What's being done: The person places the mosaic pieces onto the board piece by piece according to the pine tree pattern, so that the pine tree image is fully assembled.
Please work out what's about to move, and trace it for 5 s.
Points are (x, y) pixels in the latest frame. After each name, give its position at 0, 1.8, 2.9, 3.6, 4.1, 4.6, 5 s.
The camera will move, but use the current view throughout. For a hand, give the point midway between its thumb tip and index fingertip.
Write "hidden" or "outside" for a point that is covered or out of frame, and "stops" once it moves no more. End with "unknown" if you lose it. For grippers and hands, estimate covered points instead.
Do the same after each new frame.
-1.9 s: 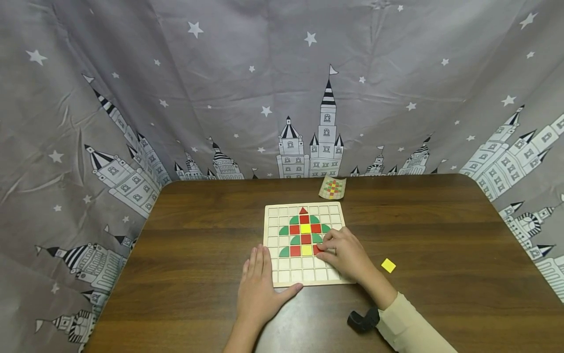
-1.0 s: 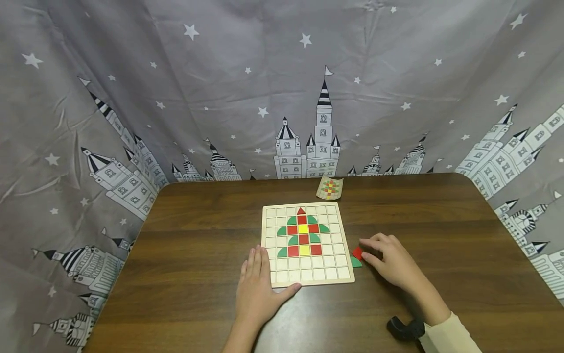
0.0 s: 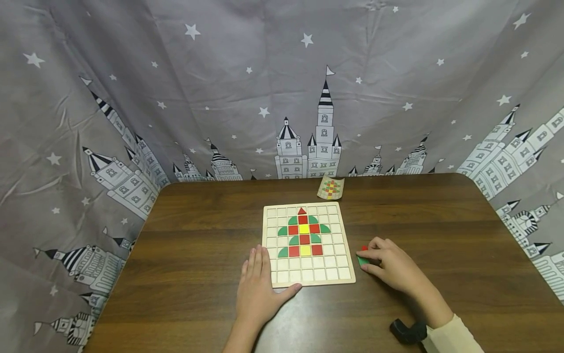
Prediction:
green quarter-circle tile: (362, 262) (327, 245) (328, 250) stops
right hand: (348, 260) (313, 247) (312, 250) (313, 251) (331, 245) (349, 250) (353, 254)

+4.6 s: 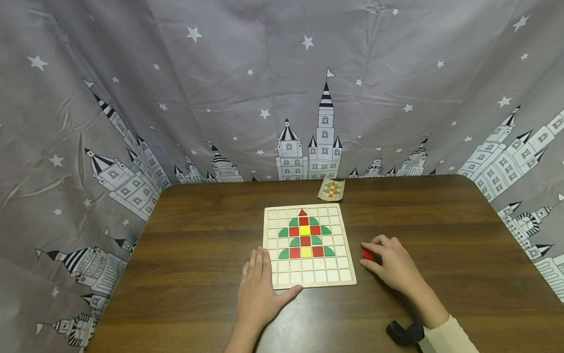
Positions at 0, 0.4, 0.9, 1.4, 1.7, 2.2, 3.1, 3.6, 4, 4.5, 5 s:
red square tile: (368, 254) (369, 256) (362, 252) (321, 251) (308, 256) (307, 259) (307, 263) stops
right hand: (350, 252) (354, 255) (346, 253) (307, 253) (294, 257) (292, 260) (293, 264) (294, 264) (294, 264) (293, 266) (304, 267)

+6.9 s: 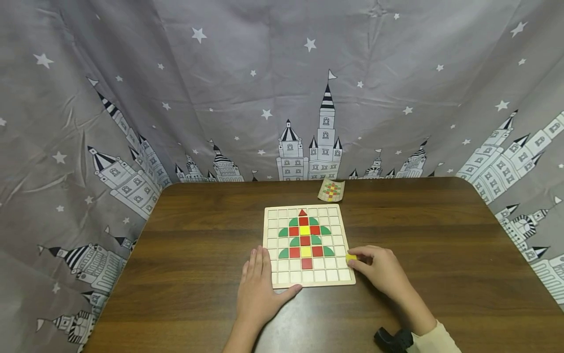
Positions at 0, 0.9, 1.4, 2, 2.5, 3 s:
yellow square tile: (351, 258) (308, 271) (308, 275) stops
right hand: (336, 258) (295, 270) (294, 273) stops

